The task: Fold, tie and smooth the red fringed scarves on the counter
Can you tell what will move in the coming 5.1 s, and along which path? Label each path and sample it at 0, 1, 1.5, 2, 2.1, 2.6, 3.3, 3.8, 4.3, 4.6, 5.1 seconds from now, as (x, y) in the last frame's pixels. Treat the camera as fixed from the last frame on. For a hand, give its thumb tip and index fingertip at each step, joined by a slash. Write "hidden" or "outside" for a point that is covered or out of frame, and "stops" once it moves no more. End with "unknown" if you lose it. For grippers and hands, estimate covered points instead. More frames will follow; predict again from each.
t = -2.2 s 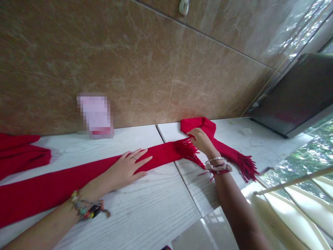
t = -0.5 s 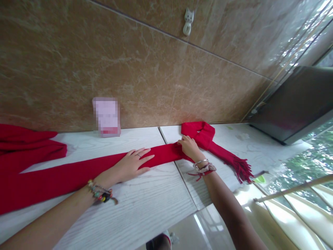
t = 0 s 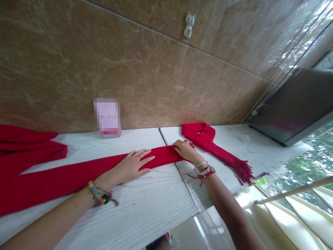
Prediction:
right hand: (175, 147)/(172, 147) (179, 144)/(172, 143) (181, 149)/(175, 147) (190, 147)/(183, 148) (184, 153)/(176, 153) (186, 156)/(180, 152) (189, 151)/(185, 151) (191, 146)/(188, 149) unknown

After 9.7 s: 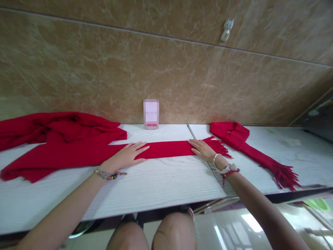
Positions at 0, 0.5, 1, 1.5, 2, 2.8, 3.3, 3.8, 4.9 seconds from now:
left hand: (145, 159)/(149, 148) (127, 155)/(147, 151) (127, 152)/(147, 149) (124, 156)/(147, 153) (126, 158)/(146, 155) (142, 153)/(147, 151) (166, 158)/(170, 149) (165, 159)/(170, 154) (165, 161)/(170, 151)
right hand: (191, 150)/(186, 142) (183, 153)/(175, 150) (188, 150)/(177, 147) (192, 152)/(177, 149) (193, 152)/(179, 150) (204, 152)/(196, 154) (178, 148)/(173, 141) unknown

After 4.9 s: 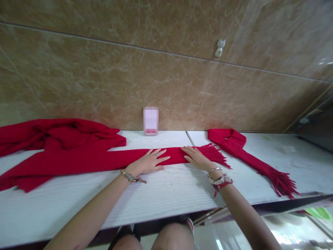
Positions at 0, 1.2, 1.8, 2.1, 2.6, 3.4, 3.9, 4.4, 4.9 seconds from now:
long red fringed scarf folded into a strip: (125, 159) (124, 159) (121, 159) (120, 160) (116, 161) (118, 161) (119, 160) (118, 160) (116, 161)
left hand: (165, 168)/(170, 158) (93, 170)/(103, 159) (24, 172)/(30, 159) outside/(2, 160) (14, 158)/(29, 153) (54, 168)/(58, 168) (52, 164)/(63, 158) (37, 162)/(47, 158) unknown
right hand: (185, 155)/(182, 148) (126, 173)/(117, 166) (127, 170)/(117, 166) stops

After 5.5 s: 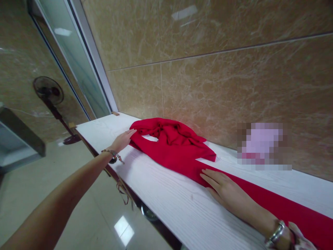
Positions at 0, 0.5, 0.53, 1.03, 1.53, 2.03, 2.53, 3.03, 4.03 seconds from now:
long red fringed scarf folded into a strip: (204, 174) (204, 174) (204, 174) (205, 174) (204, 174) (207, 175) (212, 178) (210, 176) (223, 180)
left hand: (128, 138)/(137, 131) (129, 133)/(137, 129) (129, 132)/(137, 127) (129, 138)/(138, 135) (140, 149)/(149, 144) (155, 152)/(158, 145) (171, 164)/(175, 156) (252, 211)/(253, 194) outside
right hand: (209, 186)/(199, 175) (180, 165)/(173, 158) (182, 164)/(173, 157) (186, 169)/(173, 164) (187, 170)/(173, 164) (191, 181)/(185, 167) (239, 211)/(227, 189) outside/(310, 220) outside

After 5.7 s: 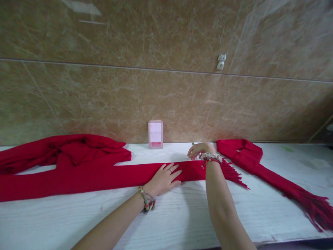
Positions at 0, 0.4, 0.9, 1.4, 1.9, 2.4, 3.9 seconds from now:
long red fringed scarf folded into a strip: (126, 176) (130, 175) (130, 176) (129, 176) (128, 177) (126, 178) (174, 160)
left hand: (181, 182)/(182, 172) (180, 181)/(182, 172) (179, 182)/(181, 172) (178, 178)/(179, 169) (174, 180)/(176, 170) (168, 163)/(170, 165) (163, 127)/(164, 128)
right hand: (187, 157)/(187, 156) (192, 154)/(188, 152) (194, 149)/(191, 149) (189, 168)/(189, 164) (189, 167)/(189, 165) (177, 184)/(172, 183) (205, 129)/(208, 132)

